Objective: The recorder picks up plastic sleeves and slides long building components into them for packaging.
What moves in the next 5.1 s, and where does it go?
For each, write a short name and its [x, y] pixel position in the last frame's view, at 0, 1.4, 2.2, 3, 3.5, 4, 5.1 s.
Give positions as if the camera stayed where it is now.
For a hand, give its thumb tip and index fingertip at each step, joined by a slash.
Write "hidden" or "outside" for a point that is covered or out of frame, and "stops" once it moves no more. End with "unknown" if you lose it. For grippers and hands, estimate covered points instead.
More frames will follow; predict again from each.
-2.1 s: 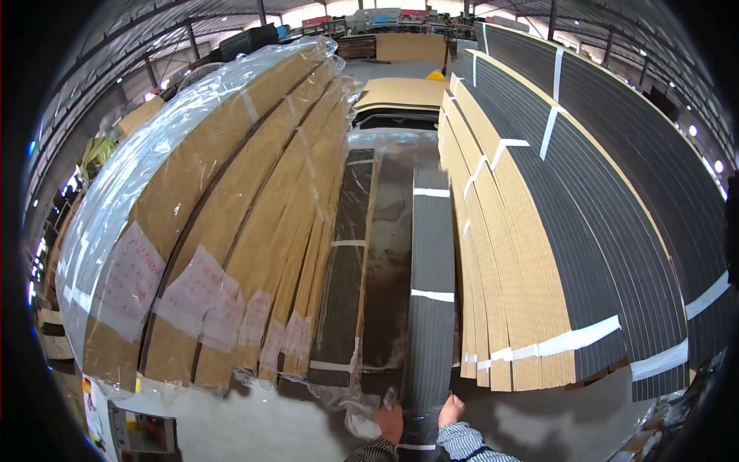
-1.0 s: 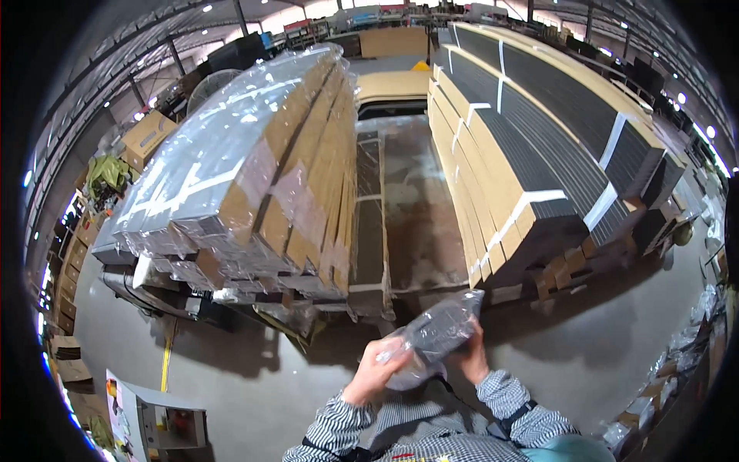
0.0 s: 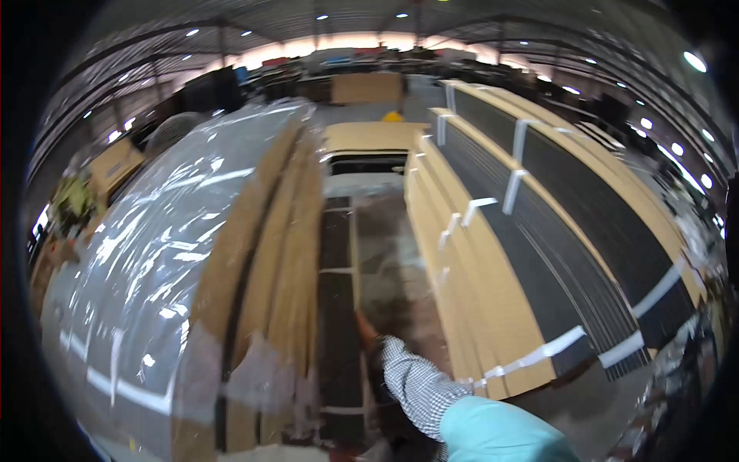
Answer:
strapped bundle of long dark strips: [566, 173] [601, 360] [665, 434] hidden hidden hidden [619, 376]
left hand: [355, 450]/[357, 439] outside/[570, 431] unknown

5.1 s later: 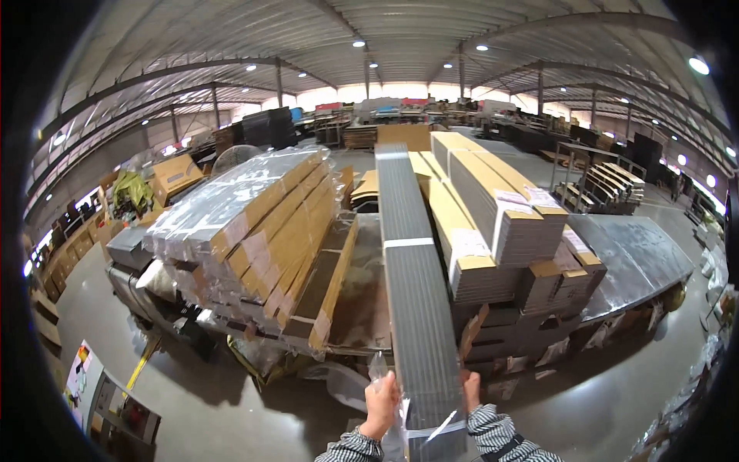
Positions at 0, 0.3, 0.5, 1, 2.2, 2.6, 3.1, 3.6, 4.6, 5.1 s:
strapped bundle of long dark strips: [412, 277] [398, 257] [377, 331] [390, 416] [311, 262] [302, 279] [303, 271] stops
strapped bundle of long dark strips: [446, 208] [446, 208] [446, 208] [446, 208] [446, 208] [446, 208] [446, 208] [412, 222] [427, 265] [427, 265]
bunch of clear plastic sleeves: [383, 404] [382, 394] hidden hidden hidden hidden [288, 377] [299, 378] [394, 418] [392, 416]
left hand: [383, 377]/[385, 392] [395, 401]/[399, 389] [356, 403]/[353, 385] [358, 433]/[356, 432] [271, 420]/[280, 424] [276, 363]/[278, 361] [288, 367]/[291, 363] [302, 346]/[305, 331] [374, 379]/[389, 395] [375, 396]/[384, 391]
right hand: [453, 370]/[448, 379] [428, 378]/[424, 376] [402, 380]/[398, 375] [401, 388]/[404, 381] [336, 249]/[330, 253] [326, 284]/[326, 286] [394, 246]/[407, 226] [437, 261]/[445, 238] [454, 405]/[446, 423] [466, 386]/[467, 386]

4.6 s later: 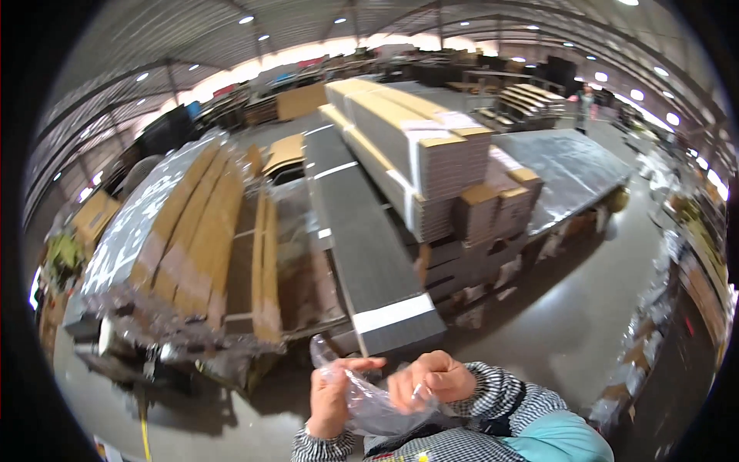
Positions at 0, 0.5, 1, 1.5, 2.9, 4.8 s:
strapped bundle of long dark strips: [358, 219] [358, 219] [365, 210] [374, 255] [362, 384] [232, 249]
bunch of clear plastic sleeves: [375, 404] [374, 395] [375, 333] [342, 345] hidden [275, 381]
left hand: [337, 366]/[360, 376] [348, 379]/[354, 371] [320, 310]/[329, 309] [333, 346]/[338, 343] [342, 404]/[338, 401] [282, 379]/[287, 371]
right hand: [435, 375]/[434, 396] [439, 340]/[441, 340] [399, 273]/[398, 275] [422, 288]/[421, 287] [381, 369]/[381, 355] [396, 154]/[411, 136]

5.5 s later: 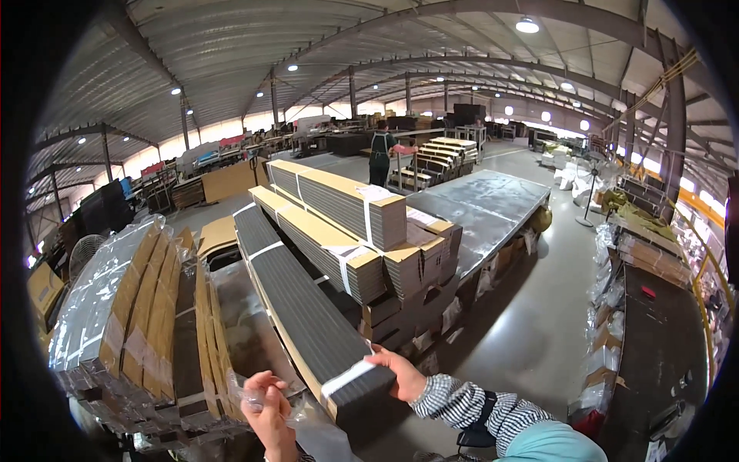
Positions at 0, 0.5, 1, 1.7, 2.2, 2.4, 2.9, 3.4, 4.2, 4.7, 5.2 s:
bunch of clear plastic sleeves: [309, 427] [323, 431] [318, 452] [360, 430] [362, 432] [369, 438] [373, 434] [375, 438] [361, 432] [347, 402] [323, 417]
left hand: [271, 385]/[268, 374] [255, 434]/[228, 397] outside/[228, 445] [318, 415]/[318, 426] [318, 430]/[312, 433] [333, 443]/[321, 442] [330, 435]/[334, 434] [324, 433]/[340, 449] [326, 399]/[332, 398] [293, 381]/[296, 383] [312, 405]/[322, 416]
right hand: [367, 357]/[357, 349] [355, 430]/[359, 421] [331, 448]/[315, 424] [379, 410]/[366, 392] [380, 431]/[355, 387] [375, 421]/[358, 403] [383, 418]/[375, 411] [389, 410]/[377, 401] [395, 353]/[396, 356] [363, 331]/[361, 336] [359, 369]/[354, 372]

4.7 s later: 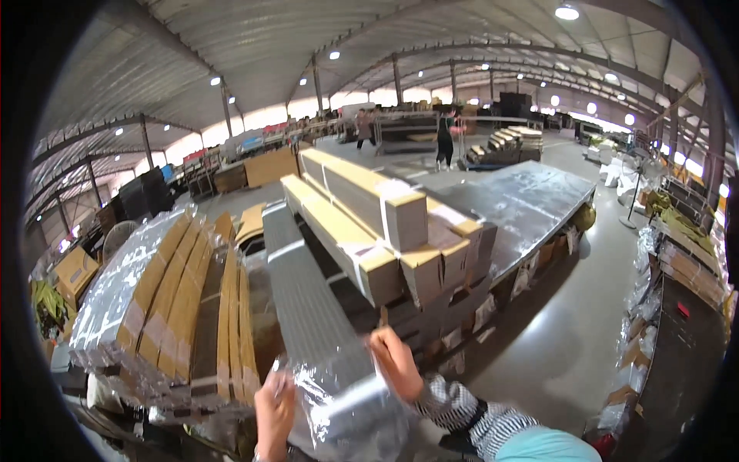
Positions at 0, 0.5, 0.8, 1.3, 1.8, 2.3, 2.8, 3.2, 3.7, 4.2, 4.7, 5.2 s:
strapped bundle of long dark strips: [303, 295] [299, 290] [311, 317] [336, 428] [274, 427] [217, 305] [200, 309] stops
strapped bundle of long dark strips: [329, 229] [329, 229] [329, 229] [329, 229] [329, 229] [329, 229] [329, 229] [316, 230] [314, 289] [328, 286] [328, 286] [321, 281]
bunch of clear plastic sleeves: [341, 410] [323, 416] [340, 460] outside outside [190, 461] [220, 438] outside [281, 460] [352, 454] [362, 450] [369, 427]
left hand: [291, 381]/[294, 383] [313, 403]/[321, 416] [344, 424]/[330, 409] [331, 447]/[328, 435] [161, 427]/[164, 404] [158, 457]/[153, 450] [192, 433]/[188, 422] [237, 447]/[235, 434] [248, 433]/[241, 415] [333, 426]/[336, 430] [337, 432]/[346, 420] [323, 365]/[330, 370]
right hand: [370, 340]/[369, 344] [370, 372]/[365, 374] [385, 395]/[380, 389] [366, 402]/[365, 399] outside/[347, 441] [225, 285]/[231, 286] [245, 305]/[244, 282] [364, 273]/[361, 247] [403, 370]/[395, 346] [403, 424]/[406, 425] [426, 401]/[430, 399] [410, 345]/[407, 346]

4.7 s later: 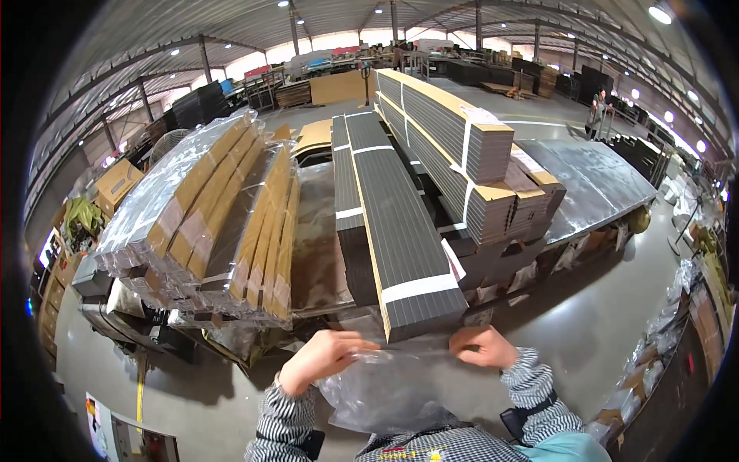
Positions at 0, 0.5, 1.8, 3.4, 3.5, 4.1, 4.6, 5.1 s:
strapped bundle of long dark strips: [393, 202] [384, 195] [406, 215] [246, 209] [245, 212] [217, 206] stops
strapped bundle of long dark strips: [436, 115] [436, 115] [436, 115] [436, 115] [436, 115] [431, 107] [368, 186] [265, 258]
bunch of clear plastic sleeves: [381, 387] [397, 363] [358, 380] [187, 362] [192, 360] [233, 366] [228, 405] [270, 441]
left hand: [361, 362]/[375, 351] [369, 285]/[373, 292] [383, 346]/[375, 333] [162, 423]/[168, 420] [165, 422]/[171, 419] [225, 397]/[240, 391] [206, 408]/[218, 412] [209, 426]/[213, 421]
right hand: [460, 348]/[464, 348] [461, 283]/[458, 284] [428, 326]/[426, 317] [261, 175]/[267, 182] [257, 181]/[262, 188] [461, 124]/[476, 98] [438, 257]/[426, 252] [328, 412]/[308, 376]

